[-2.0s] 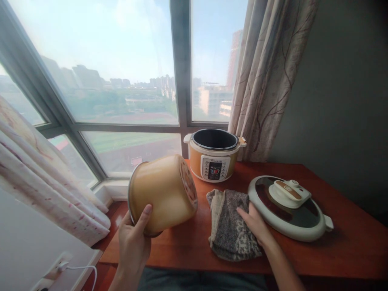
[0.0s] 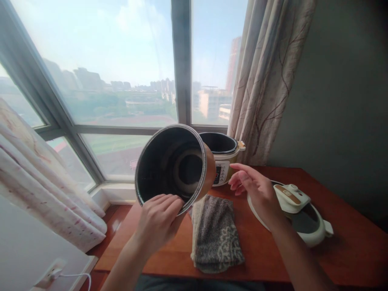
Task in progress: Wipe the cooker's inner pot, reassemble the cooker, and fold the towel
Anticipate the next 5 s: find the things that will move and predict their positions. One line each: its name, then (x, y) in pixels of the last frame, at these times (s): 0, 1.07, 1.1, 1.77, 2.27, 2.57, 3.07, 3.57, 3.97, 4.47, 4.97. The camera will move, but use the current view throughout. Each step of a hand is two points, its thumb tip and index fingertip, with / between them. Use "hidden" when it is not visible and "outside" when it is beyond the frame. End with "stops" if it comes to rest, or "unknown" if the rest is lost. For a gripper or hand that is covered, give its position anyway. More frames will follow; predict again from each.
golden inner pot: (175, 170) (219, 125) (219, 124) (216, 131) (214, 138) (214, 141) (214, 142) (214, 145) stops
orange and white cooker body: (221, 162) (221, 162) (221, 162) (221, 162) (221, 162) (221, 162) (215, 161) (216, 165) stops
left hand: (186, 207)/(182, 215) (186, 110)/(187, 116) (186, 106)/(188, 114) (195, 127)/(196, 125) (194, 135)/(194, 136) (194, 139)/(193, 141) (195, 141)/(194, 142) (194, 143)/(194, 144) (193, 144)/(194, 145) (193, 144)/(193, 142) (182, 144)/(182, 143)
right hand: (241, 173)/(230, 167) (249, 121)/(249, 111) (249, 119)/(249, 110) (237, 126)/(240, 118) (234, 136)/(234, 130) (234, 141)/(234, 137) (234, 144)/(233, 143) (236, 148)/(235, 146) (236, 147)/(235, 148) (259, 155)/(262, 150) (276, 191)/(284, 188)

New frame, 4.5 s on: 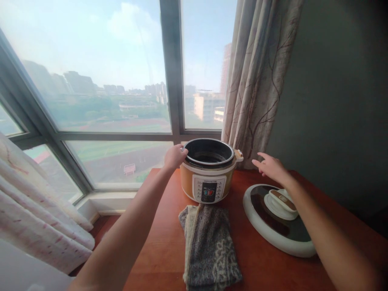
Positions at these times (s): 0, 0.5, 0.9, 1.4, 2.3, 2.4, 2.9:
white and brown cooker lid: (281, 216) (281, 216) (283, 217) (265, 162) (203, 148) (203, 148) (204, 150)
left hand: (186, 150)/(186, 148) (174, 151)/(174, 149) (176, 153)/(179, 152) (175, 151)/(179, 152) (178, 148)/(179, 150) stops
right hand: (253, 160)/(256, 155) (272, 196)/(280, 193) (277, 196)/(281, 192) (269, 141)/(275, 134) (199, 135)/(204, 131) stops

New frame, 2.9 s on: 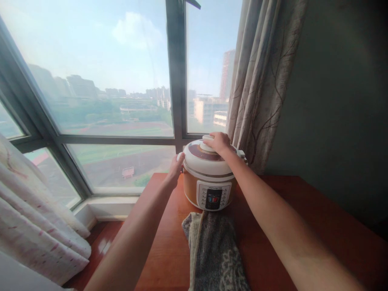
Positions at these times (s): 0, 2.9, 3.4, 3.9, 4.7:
orange and white cooker body: (210, 184) (290, 214) stops
white and brown cooker lid: (211, 156) (294, 178) (298, 179) stops
left hand: (183, 153)/(183, 155) (259, 187)/(259, 179) (251, 197)/(240, 182) (220, 279)/(229, 266) outside/(218, 275)

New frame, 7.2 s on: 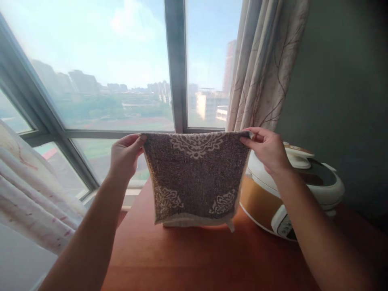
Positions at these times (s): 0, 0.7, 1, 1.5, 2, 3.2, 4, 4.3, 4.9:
gray patterned towel: (195, 178) (190, 178) (186, 217) (188, 218) (189, 217) (189, 222) (192, 220) (194, 221) (193, 233)
left hand: (148, 136)/(146, 137) (134, 116)/(132, 119) (165, 162)/(161, 166) (165, 199)/(164, 200) (153, 248)/(163, 248) (132, 271)/(149, 265) (132, 269)/(145, 265) (137, 270)/(147, 265) (156, 202)/(158, 199)
right hand: (239, 138)/(242, 131) (242, 120)/(239, 123) (218, 158)/(218, 161) (220, 200)/(218, 199) (225, 242)/(221, 234) (226, 250)/(231, 262) (238, 238)/(241, 248) (246, 244)/(248, 254) (224, 195)/(221, 196)

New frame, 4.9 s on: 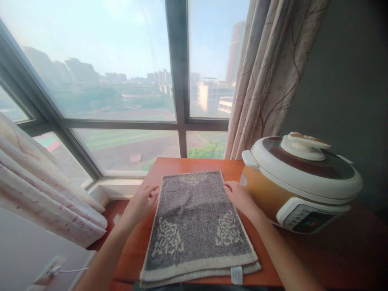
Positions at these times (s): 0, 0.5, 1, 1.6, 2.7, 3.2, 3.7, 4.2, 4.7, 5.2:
gray patterned towel: (195, 223) (196, 221) (194, 217) (196, 210) (184, 211) (177, 217) (213, 223) (218, 226) stops
left hand: (158, 192)/(160, 190) (172, 177)/(163, 179) (164, 165)/(163, 166) (172, 164)/(171, 163) (184, 239)/(183, 236) (152, 242)/(155, 238) (192, 255)/(197, 244) (195, 259)/(201, 248) (191, 259)/(197, 244) (198, 197)/(197, 188)

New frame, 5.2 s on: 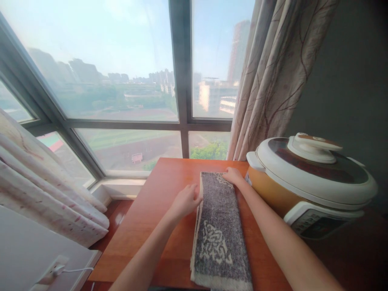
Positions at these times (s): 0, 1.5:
gray patterned towel: (219, 226) (218, 236)
left hand: (201, 199)/(200, 189) (201, 265)/(208, 269)
right hand: (221, 174)/(224, 171) (249, 261)/(240, 263)

